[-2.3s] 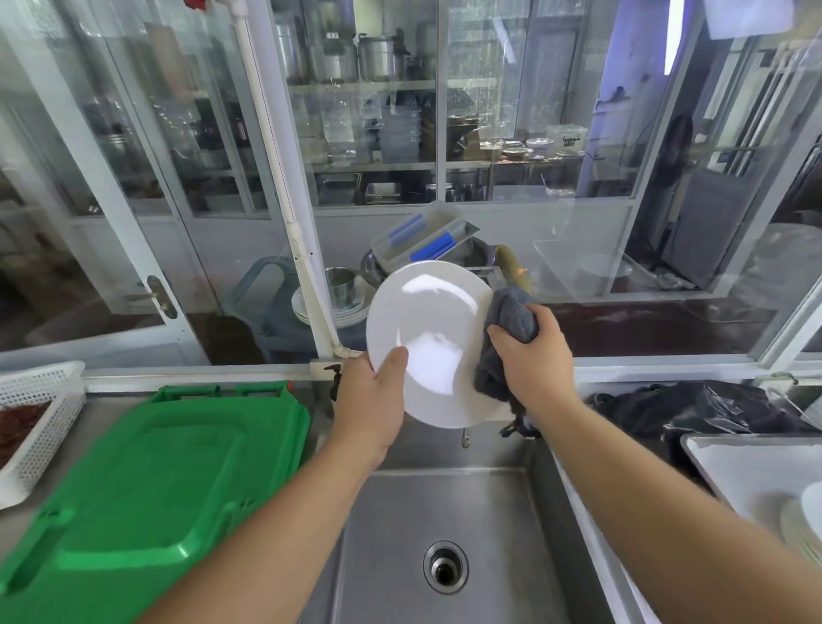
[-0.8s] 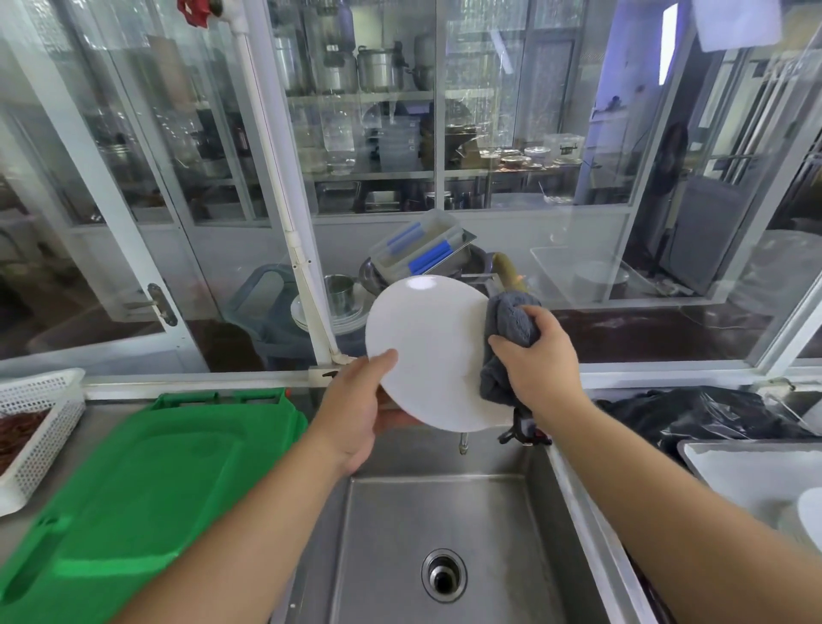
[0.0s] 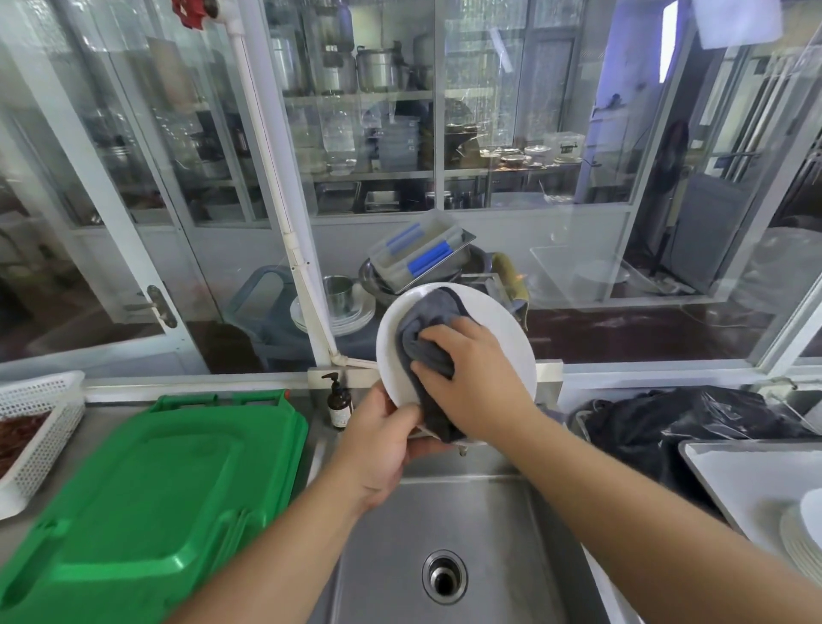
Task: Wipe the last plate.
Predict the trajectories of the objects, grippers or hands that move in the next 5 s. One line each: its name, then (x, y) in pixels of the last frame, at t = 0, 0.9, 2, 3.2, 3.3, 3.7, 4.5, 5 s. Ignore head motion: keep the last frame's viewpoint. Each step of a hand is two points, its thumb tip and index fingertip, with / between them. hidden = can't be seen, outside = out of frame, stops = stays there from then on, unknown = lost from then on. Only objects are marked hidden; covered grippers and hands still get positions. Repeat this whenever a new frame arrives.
white plate: (455, 358) (430, 348) (462, 379) (409, 397) (419, 406) (443, 427) (426, 389) (447, 413)
dark gray cloth: (430, 350) (454, 371) (492, 430) (522, 389) (512, 382) (423, 354) (491, 390) (497, 360)
left hand: (419, 416)/(436, 382) (418, 404)/(418, 361) (449, 440)/(462, 367) (373, 403)/(375, 380) (385, 412)/(389, 388) (417, 424)/(426, 404) (412, 409)/(415, 384) (406, 378)/(420, 385)
right hand: (418, 366)/(421, 343) (441, 355)/(447, 346) (510, 356)/(474, 351) (528, 352)/(518, 347) (509, 344)/(501, 341) (421, 380)/(414, 353) (479, 344)/(479, 347) (474, 330)/(476, 318)

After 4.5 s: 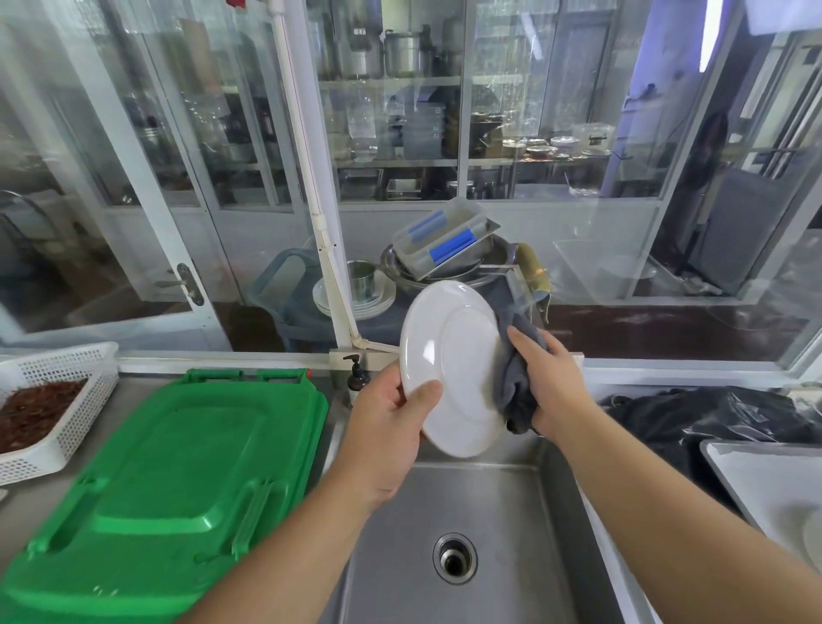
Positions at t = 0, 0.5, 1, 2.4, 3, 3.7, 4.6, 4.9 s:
white plate: (453, 368) (474, 392) (454, 355) (460, 363) (457, 341) (454, 350) (456, 360) (474, 384)
dark gray cloth: (516, 373) (526, 343) (520, 384) (532, 352) (521, 380) (530, 373) (506, 361) (474, 344)
left hand: (442, 384)/(446, 361) (436, 356)/(449, 363) (440, 345)/(451, 338) (402, 321)/(424, 326) (431, 342)/(438, 330) (427, 330)/(433, 325) (427, 340)/(440, 338) (443, 354)/(467, 354)
right hand: (507, 328)/(506, 330) (505, 312)/(506, 301) (510, 336)/(508, 337) (515, 317)/(522, 312) (529, 333)/(529, 339) (534, 345)/(531, 357) (499, 348)/(504, 352) (466, 344)/(461, 329)

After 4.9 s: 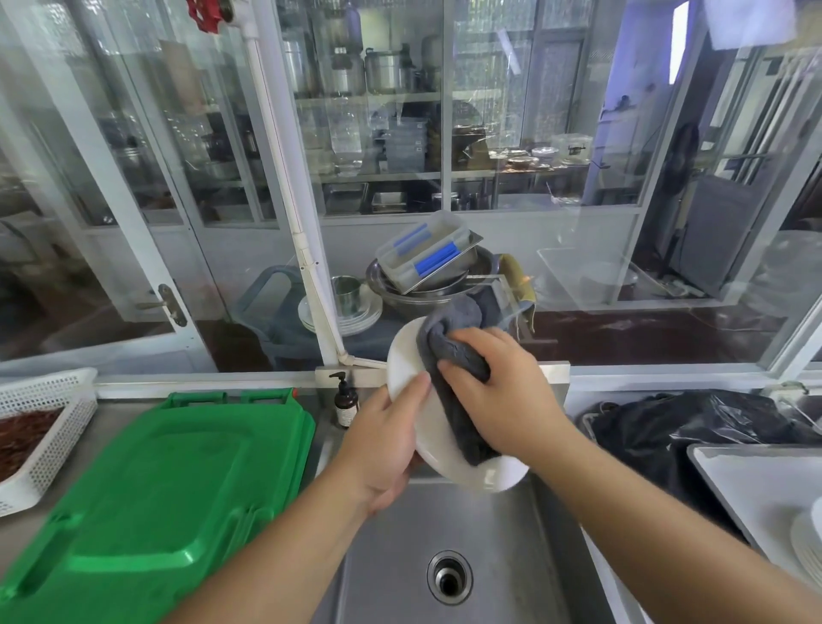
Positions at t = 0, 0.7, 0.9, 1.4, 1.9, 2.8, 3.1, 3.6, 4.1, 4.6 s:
white plate: (455, 404) (413, 365) (406, 342) (444, 395) (434, 365) (428, 376) (437, 385) (442, 372) (458, 360) (461, 391)
dark gray cloth: (453, 364) (494, 370) (489, 396) (522, 359) (500, 409) (503, 407) (519, 388) (489, 418) (495, 393) (528, 442)
left hand: (422, 375)/(447, 374) (383, 361)/(399, 346) (394, 358)/(392, 338) (384, 347)/(404, 351) (416, 381)/(416, 356) (409, 389)/(413, 361) (383, 358)/(399, 355) (428, 378)/(439, 369) (446, 406)/(455, 393) (485, 460)/(492, 415)
right hand: (445, 364)/(440, 349) (487, 329)/(480, 333) (482, 353)/(474, 352) (502, 325)/(506, 316) (501, 373)/(499, 366) (498, 374)/(501, 367) (508, 358)/(513, 352) (495, 372)/(489, 368) (496, 339)/(471, 350) (523, 373)/(482, 379)

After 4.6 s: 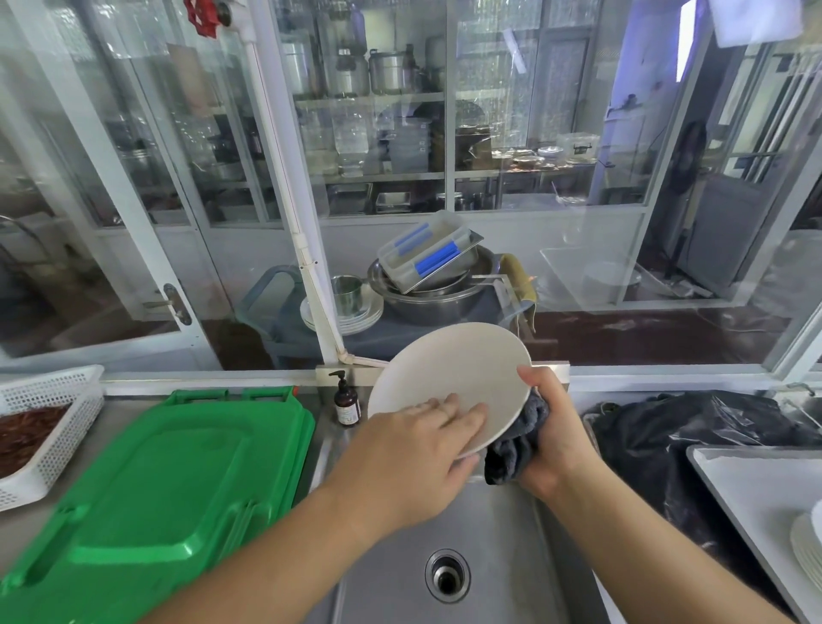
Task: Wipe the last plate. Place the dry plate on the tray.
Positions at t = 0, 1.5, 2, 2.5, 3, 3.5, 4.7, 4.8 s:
white plate: (450, 389) (616, 529) outside outside outside outside outside outside
dark gray cloth: (515, 440) (765, 623) outside hidden outside outside outside outside
left hand: (471, 456)/(480, 412) (528, 474)/(547, 477) outside outside outside outside outside outside
right hand: (511, 371)/(472, 377) (715, 576)/(720, 558) outside outside outside outside outside outside

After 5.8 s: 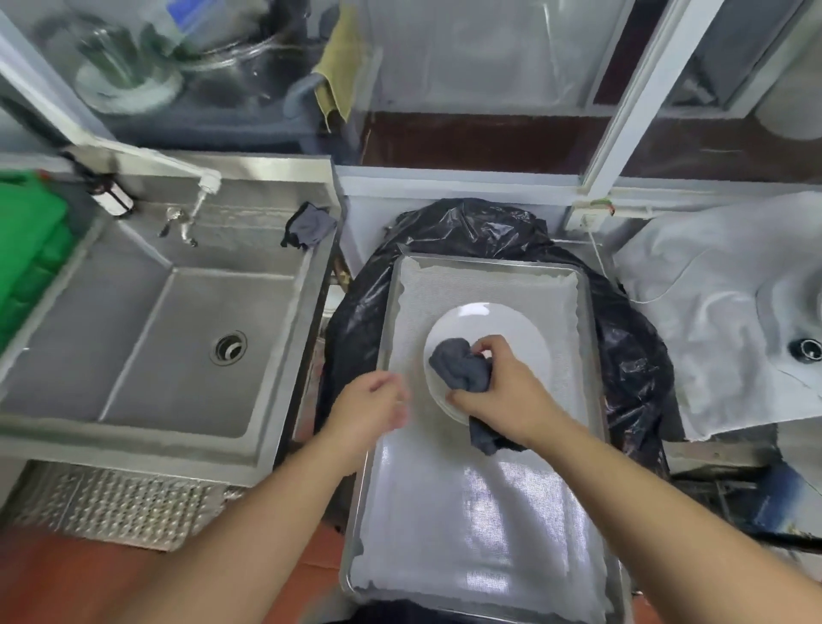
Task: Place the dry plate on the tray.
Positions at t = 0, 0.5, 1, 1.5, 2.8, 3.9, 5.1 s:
dark gray cloth: (467, 383) (317, 413) (241, 435) (234, 447) stops
left hand: (399, 379)/(403, 376) (289, 406)/(292, 394) (208, 443)/(213, 434) (192, 467)/(190, 469) (358, 419)/(365, 415) (438, 338)/(431, 348) (455, 341)/(455, 348)
right hand: (451, 395)/(469, 352) (295, 436)/(318, 397) (254, 438)/(268, 426) (269, 440)/(280, 427) (439, 446)/(442, 431) (533, 348)/(540, 368) (511, 363)/(511, 369)

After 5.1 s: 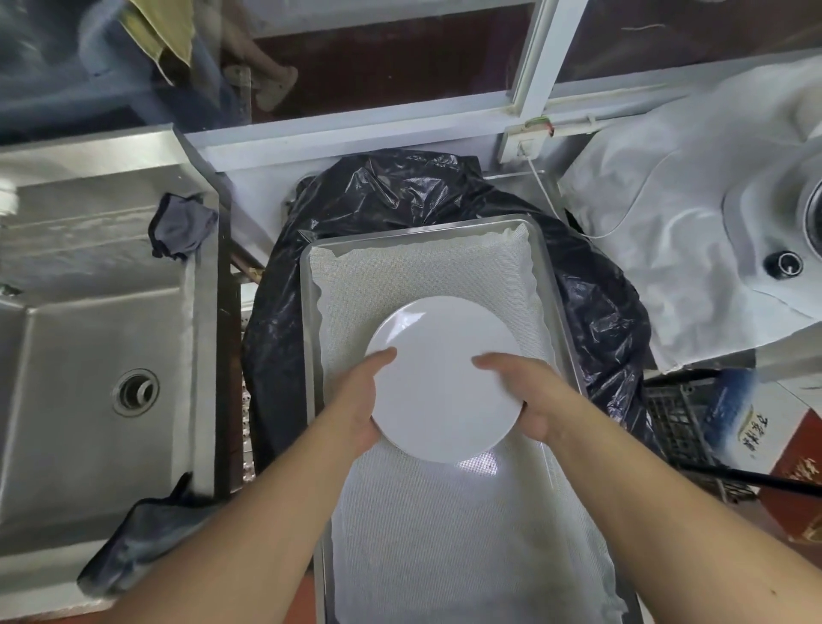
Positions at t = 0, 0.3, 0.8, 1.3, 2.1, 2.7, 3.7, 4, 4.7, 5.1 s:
white plate: (444, 378) (443, 394) (420, 463) outside outside hidden hidden hidden hidden hidden
stack of white plates: (444, 382) (443, 396) (421, 465) outside outside hidden hidden hidden hidden hidden
left hand: (398, 353)/(401, 357) (391, 367)/(400, 372) (354, 459)/(367, 452) outside unknown
right hand: (472, 363)/(473, 364) (473, 379)/(474, 380) (448, 446)/(450, 430) outside/(292, 606) outside unknown

